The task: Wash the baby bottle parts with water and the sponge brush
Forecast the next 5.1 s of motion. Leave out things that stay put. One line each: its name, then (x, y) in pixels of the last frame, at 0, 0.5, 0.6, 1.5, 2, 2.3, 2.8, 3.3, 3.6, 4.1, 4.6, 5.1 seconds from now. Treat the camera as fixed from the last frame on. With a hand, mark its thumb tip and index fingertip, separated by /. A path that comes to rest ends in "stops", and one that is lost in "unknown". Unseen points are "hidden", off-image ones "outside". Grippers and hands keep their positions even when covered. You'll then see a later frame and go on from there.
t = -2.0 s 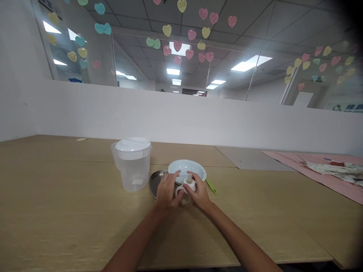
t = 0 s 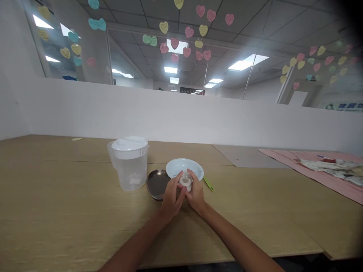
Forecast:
clear plastic bottle cap: (185, 178) (186, 179) (186, 180) (189, 179) (196, 172) hidden hidden hidden hidden hidden hidden (181, 174)
white bottle collar ring: (185, 184) (185, 184) (186, 185) (186, 185) (188, 185) (188, 185) (188, 185) (189, 183) (189, 184) (191, 186) (195, 177) (211, 165)
clear silicone bottle nipple: hidden hidden hidden hidden (189, 180) (189, 179) (188, 179) (190, 177) (190, 178) (193, 183) (197, 175) hidden
left hand: (183, 188)/(182, 173) (185, 189)/(183, 173) (187, 191)/(182, 172) (189, 193)/(186, 177) (191, 195)/(187, 176) stops
right hand: (181, 185)/(187, 170) (182, 185)/(188, 171) (186, 185)/(190, 170) (189, 181)/(192, 171) (196, 172)/(198, 163) (194, 177)/(188, 171) (194, 172)/(192, 180) (184, 189)/(188, 180) (188, 191)/(188, 182) (197, 177)/(190, 167) (192, 185)/(188, 172) (214, 163)/(214, 160)

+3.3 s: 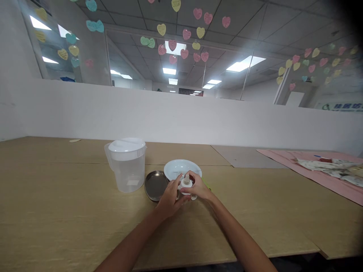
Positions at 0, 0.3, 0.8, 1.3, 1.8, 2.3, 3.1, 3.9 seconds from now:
white bottle collar ring: (186, 184) (187, 185) (189, 187) (192, 178) (209, 166) (208, 167) (193, 174) (200, 174)
clear silicone bottle nipple: (187, 178) (187, 179) (190, 184) (195, 176) hidden hidden (195, 172) (203, 168)
right hand: (181, 190)/(186, 181) (186, 192)/(185, 184) (195, 178)/(188, 168) (189, 186)/(186, 173) (211, 164)/(211, 161) (208, 164)/(211, 162) (189, 176)/(191, 167) (200, 166)/(198, 172)

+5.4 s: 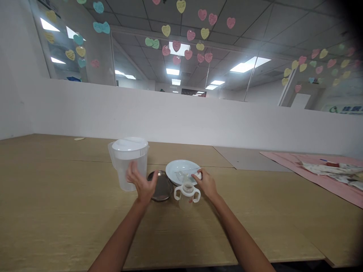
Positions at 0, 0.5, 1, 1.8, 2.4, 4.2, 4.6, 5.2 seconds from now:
translucent pitcher with white lid: (130, 164) (131, 163) (144, 163) (145, 165) (156, 164) hidden (132, 163) (132, 164)
left hand: (158, 171)/(135, 162) (145, 165)/(115, 164) (154, 172)/(145, 159) (152, 174)/(150, 161) (160, 178)/(150, 165) unknown
right hand: (194, 175)/(197, 172) (200, 171)/(200, 169) (200, 173)/(204, 168) (200, 174)/(201, 170) (200, 175)/(201, 170) (200, 174)/(201, 170) (211, 171)/(209, 168) (204, 182)/(205, 181)

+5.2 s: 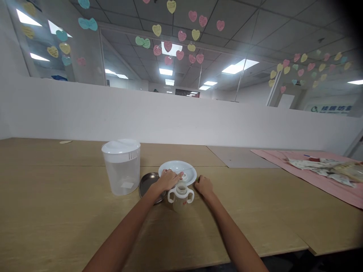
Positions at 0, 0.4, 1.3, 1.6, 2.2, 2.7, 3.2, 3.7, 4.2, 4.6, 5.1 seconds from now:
yellow sponge brush with green handle: hidden (196, 171) (184, 171) (185, 172) (185, 168) (181, 178) (182, 172) (182, 178) (189, 163) (188, 169) (186, 172)
bottle straw with disc and weight: hidden hidden (166, 173) (166, 172) (162, 165) (163, 166) (162, 165) (160, 164) (151, 164) (154, 170) hidden
left hand: (182, 176)/(180, 182) (179, 175)/(179, 182) (170, 173)/(172, 172) (169, 172)/(171, 173) (163, 169)/(164, 167) (165, 168)/(167, 167) (164, 167)/(165, 166) (161, 166)/(163, 166) (151, 164)/(151, 164) (154, 170)/(155, 171) (155, 174)/(155, 175)
right hand: (197, 182)/(199, 181) (201, 181)/(200, 179) (197, 177)/(195, 182) (196, 177)/(195, 182) (198, 175)/(194, 176) (194, 179)/(193, 183) (196, 177)/(193, 179) (195, 177)/(196, 182) (197, 170)/(195, 169) (200, 166)/(199, 170) (199, 167)/(197, 172)

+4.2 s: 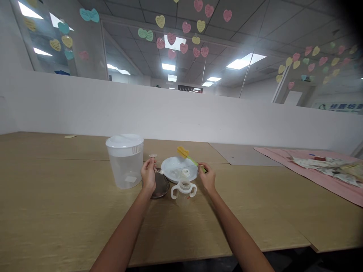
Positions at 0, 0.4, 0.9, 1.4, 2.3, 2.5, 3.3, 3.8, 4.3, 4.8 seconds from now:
yellow sponge brush with green handle: (191, 159) (190, 165) (189, 168) (190, 168) (187, 167) (188, 167) (194, 164) (194, 167) (192, 164) (189, 167)
left hand: (154, 159)/(154, 160) (157, 165)/(158, 166) (158, 169)/(157, 170) (178, 178)/(179, 174) (176, 174)/(174, 163) (176, 174)/(176, 167) (175, 173)/(174, 166) (174, 173)/(173, 165) (173, 171)/(172, 164) (175, 173)/(175, 165)
right hand: (200, 166)/(198, 165) (203, 162)/(201, 166) (202, 163)/(200, 168) (203, 162)/(201, 168) (201, 162)/(201, 165) (203, 162)/(202, 165) (209, 163)/(211, 166) (209, 162)/(210, 167) (208, 162)/(210, 166) (203, 162)/(202, 165)

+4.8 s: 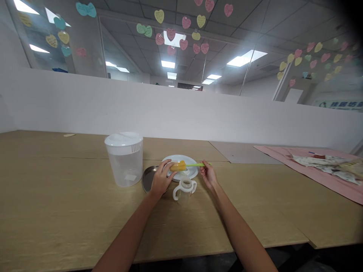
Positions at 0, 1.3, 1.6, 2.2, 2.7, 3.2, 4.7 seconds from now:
yellow sponge brush with green handle: (189, 165) (194, 164) (200, 166) (197, 167) (196, 168) (198, 166) (193, 163)
clear plastic bottle cap: (173, 168) (157, 167) (154, 170) (153, 173) (152, 176) stops
left hand: (175, 171)/(175, 163) (159, 170)/(161, 159) (155, 173)/(154, 161) (160, 170)/(160, 161) (181, 177)/(181, 178) (181, 175)/(182, 173) (175, 169)/(174, 162)
right hand: (202, 160)/(202, 163) (211, 161)/(210, 164) (216, 161)/(214, 165) (213, 161)/(211, 165) (213, 161)/(211, 166) (216, 162)/(214, 166) (207, 160)/(208, 164)

